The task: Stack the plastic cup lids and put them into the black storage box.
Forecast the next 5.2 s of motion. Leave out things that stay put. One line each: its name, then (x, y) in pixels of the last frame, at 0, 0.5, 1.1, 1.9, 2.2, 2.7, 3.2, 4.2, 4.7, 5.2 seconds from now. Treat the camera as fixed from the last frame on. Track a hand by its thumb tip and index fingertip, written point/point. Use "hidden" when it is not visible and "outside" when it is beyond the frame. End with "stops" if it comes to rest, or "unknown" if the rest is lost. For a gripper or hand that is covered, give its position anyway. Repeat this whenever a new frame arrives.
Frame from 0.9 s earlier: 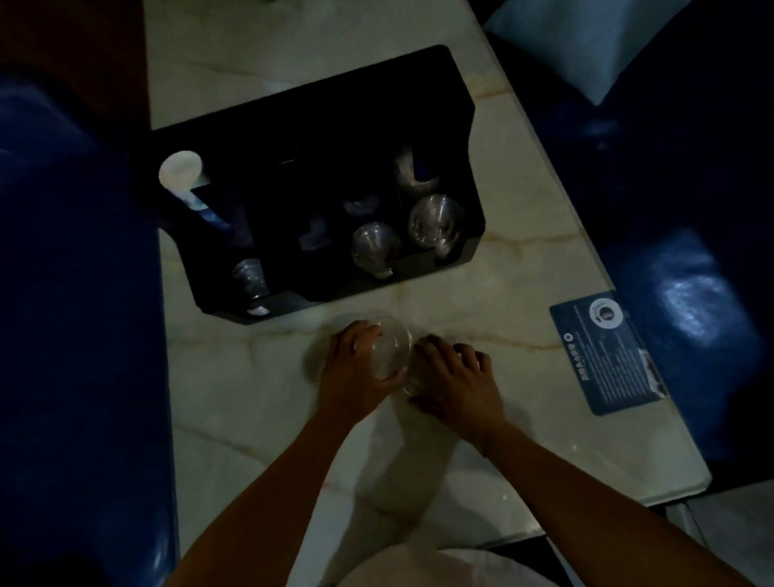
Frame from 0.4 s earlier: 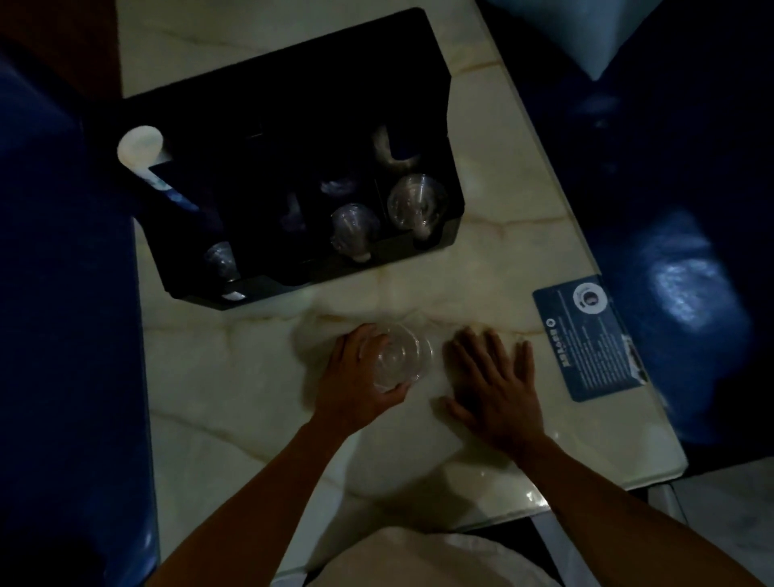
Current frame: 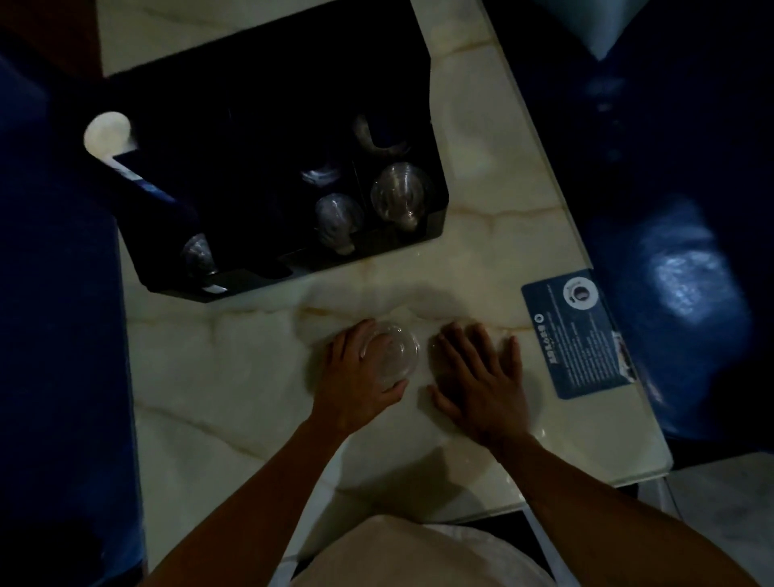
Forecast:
stack of clear plastic cup lids: (389, 353) (390, 352) (389, 351) (368, 359) (334, 365) (240, 346) (163, 262) (187, 252) (198, 269) (200, 261)
left hand: (404, 383)/(383, 333) (408, 387)/(382, 341) (401, 383)/(382, 338) (377, 391)/(361, 344) (345, 399)/(329, 349) (255, 384)/(230, 328) (184, 297)/(152, 250) (188, 287)/(189, 241) (201, 290)/(209, 235) (209, 290)/(209, 235)
right hand: (430, 388)/(446, 335) (432, 387)/(447, 335) (432, 387)/(447, 336) (429, 386)/(446, 332) (409, 379)/(423, 330) (336, 367)/(341, 319) (293, 349)/(304, 304) (300, 350)/(312, 306) (294, 348)/(311, 305) (294, 348)/(311, 304)

